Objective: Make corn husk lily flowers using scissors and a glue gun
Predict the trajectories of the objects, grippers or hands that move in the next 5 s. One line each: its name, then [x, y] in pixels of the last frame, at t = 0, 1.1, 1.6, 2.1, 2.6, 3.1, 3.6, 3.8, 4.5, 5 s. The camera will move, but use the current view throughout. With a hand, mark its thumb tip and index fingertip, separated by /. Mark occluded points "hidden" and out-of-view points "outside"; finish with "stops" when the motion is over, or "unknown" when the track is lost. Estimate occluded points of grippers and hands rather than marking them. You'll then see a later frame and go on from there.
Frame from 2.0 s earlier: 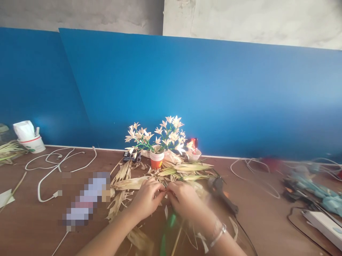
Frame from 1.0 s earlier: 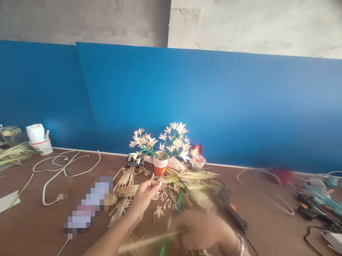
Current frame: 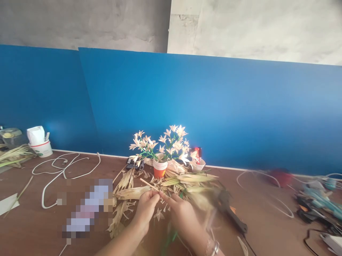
thin wooden stick: [155, 188] [169, 181] [165, 188] [165, 188] [165, 192] [163, 190] [162, 186] [172, 183] [161, 188] [160, 188]
small corn husk petal: [159, 193] [159, 191] [154, 199] hidden hidden hidden hidden hidden hidden hidden
small corn husk petal: hidden hidden hidden hidden [164, 208] [165, 195] [162, 192] [165, 196] [164, 194] [163, 194]
left hand: [160, 195]/[160, 199] [158, 192]/[159, 197] [153, 200]/[155, 201] [162, 206]/[163, 208] [167, 199]/[167, 199] [167, 196]/[167, 200] [164, 197]/[160, 205] [164, 199]/[162, 205] [166, 195]/[166, 196] [165, 197]/[166, 201]
right hand: [176, 210]/[160, 192] [184, 202]/[171, 183] [182, 203]/[170, 187] [175, 199]/[170, 187] [164, 202]/[165, 209] [170, 196]/[165, 189] [173, 199]/[167, 187] [177, 192]/[172, 185] [169, 195]/[165, 188] [167, 199]/[161, 192]

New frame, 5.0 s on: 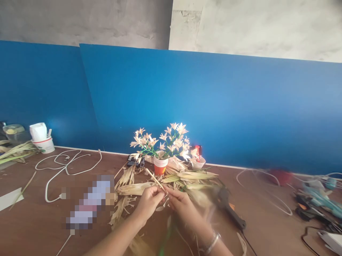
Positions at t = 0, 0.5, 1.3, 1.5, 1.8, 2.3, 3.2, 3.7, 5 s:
thin wooden stick: [160, 185] [156, 186] [164, 185] [160, 182] [164, 184] [162, 184] [159, 192] [164, 184] [166, 182]
small corn husk petal: [164, 190] [162, 191] [160, 194] [155, 196] hidden hidden hidden hidden hidden
small corn husk petal: hidden hidden hidden hidden hidden hidden [163, 202] [164, 193] [154, 196]
left hand: [166, 193]/[166, 197] [163, 194]/[161, 201] [158, 196]/[157, 200] [151, 199]/[150, 202] [147, 204]/[148, 202] [148, 206]/[152, 206] [165, 200]/[165, 195] [163, 193]/[162, 200] [147, 197]/[152, 197]
right hand: [167, 195]/[161, 188] [176, 204]/[162, 188] [179, 199]/[169, 184] [177, 199]/[166, 185] [179, 198]/[169, 185] [177, 200]/[167, 186] [166, 200]/[161, 201] [170, 193]/[166, 191] [179, 197]/[170, 183]

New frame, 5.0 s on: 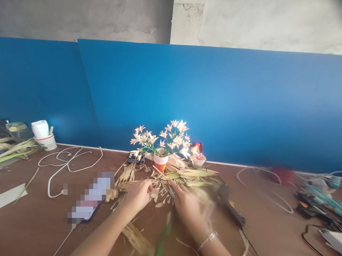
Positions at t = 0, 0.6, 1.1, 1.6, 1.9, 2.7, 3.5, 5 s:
thin wooden stick: [166, 178] [159, 183] [160, 182] [159, 183] [159, 184] [170, 177] [164, 182] [167, 180]
small corn husk petal: hidden hidden [164, 190] [163, 190] [163, 190] [155, 189] hidden hidden
left hand: [147, 194]/[152, 194] [160, 186]/[162, 183] [163, 187]/[165, 186] [161, 188]/[165, 192] [161, 188]/[165, 194] [157, 190]/[155, 197] [157, 207]/[159, 207] [160, 194]/[163, 195]
right hand: [179, 193]/[170, 180] [169, 192]/[164, 180] [167, 191]/[161, 184] unknown

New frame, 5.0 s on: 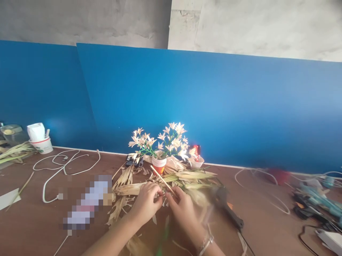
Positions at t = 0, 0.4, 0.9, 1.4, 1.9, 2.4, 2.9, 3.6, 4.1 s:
thin wooden stick: [165, 183] [168, 183] [163, 182] [155, 183] [153, 185] [154, 185] [163, 180] [154, 187] [164, 181]
small corn husk petal: [162, 196] [165, 193] [162, 187] [159, 187] [158, 190] [158, 190] [159, 189] [157, 190] [160, 194]
left hand: [158, 197]/[162, 198] [164, 195]/[166, 193] [161, 188]/[162, 191] [160, 190]/[160, 196] [160, 191]/[158, 198] [159, 192]/[158, 199] [158, 192]/[160, 198] [157, 192]/[157, 199] [157, 196]/[157, 201]
right hand: [167, 194]/[167, 194] [168, 192]/[169, 197] [169, 191]/[165, 183] [167, 197]/[159, 187] [173, 206]/[158, 189] [173, 205]/[159, 189] [175, 195]/[167, 182] [173, 207]/[158, 189] [180, 200]/[167, 183]

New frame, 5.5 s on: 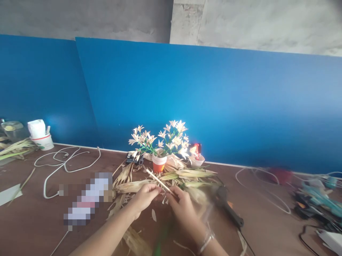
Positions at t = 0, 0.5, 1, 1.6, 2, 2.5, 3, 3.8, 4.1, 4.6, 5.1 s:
thin wooden stick: [162, 184] [164, 179] [156, 180] [157, 181] [160, 182] [156, 183] [162, 178] [162, 189] [159, 193] [166, 217] [166, 217]
small corn husk petal: [162, 191] [164, 186] [159, 186] [159, 187] [157, 185] [159, 187] [159, 178] [156, 164] [156, 152] [165, 178] [160, 184]
left hand: [164, 188]/[165, 193] [162, 188]/[163, 192] [159, 188]/[160, 191] [160, 189]/[159, 197] [159, 185]/[159, 189] [159, 189]/[160, 193] [158, 181]/[158, 186] [157, 164]/[158, 165] [156, 154]/[157, 151] [164, 177]/[162, 181] [160, 184]/[154, 186]
right hand: [167, 193]/[165, 197] [170, 188]/[167, 186] [166, 195]/[158, 185] [175, 202]/[162, 184] [168, 192]/[164, 180] [167, 197]/[158, 185] [179, 194]/[168, 181] [174, 215]/[164, 194] [169, 215]/[157, 200] [186, 209]/[179, 204] [189, 210]/[182, 202]

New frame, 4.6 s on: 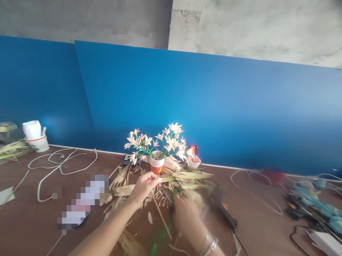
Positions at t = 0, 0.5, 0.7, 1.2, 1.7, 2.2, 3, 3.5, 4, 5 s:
dark-handled scissors: [173, 203] [174, 200] [173, 200] [168, 196] [164, 193] [160, 195] stops
small corn husk petal: [161, 180] [156, 186] [157, 186] [159, 200] [161, 192] [157, 188] [158, 186] [158, 186] [157, 186] [155, 182]
left hand: [161, 180]/[158, 184] [156, 186]/[150, 188] [156, 185]/[151, 187] [156, 199]/[155, 197] [161, 199]/[159, 196] [159, 186]/[156, 185] [159, 187]/[157, 186] [159, 186]/[157, 186] [158, 185]/[157, 186] [155, 184]/[154, 183]
right hand: [182, 212]/[175, 206] [185, 212]/[178, 205] [186, 211]/[179, 206] [166, 209]/[166, 198] [158, 198]/[163, 188] [157, 205]/[160, 196] [157, 203]/[159, 196] [157, 202]/[157, 195] [157, 203]/[158, 198] [156, 203]/[159, 200]

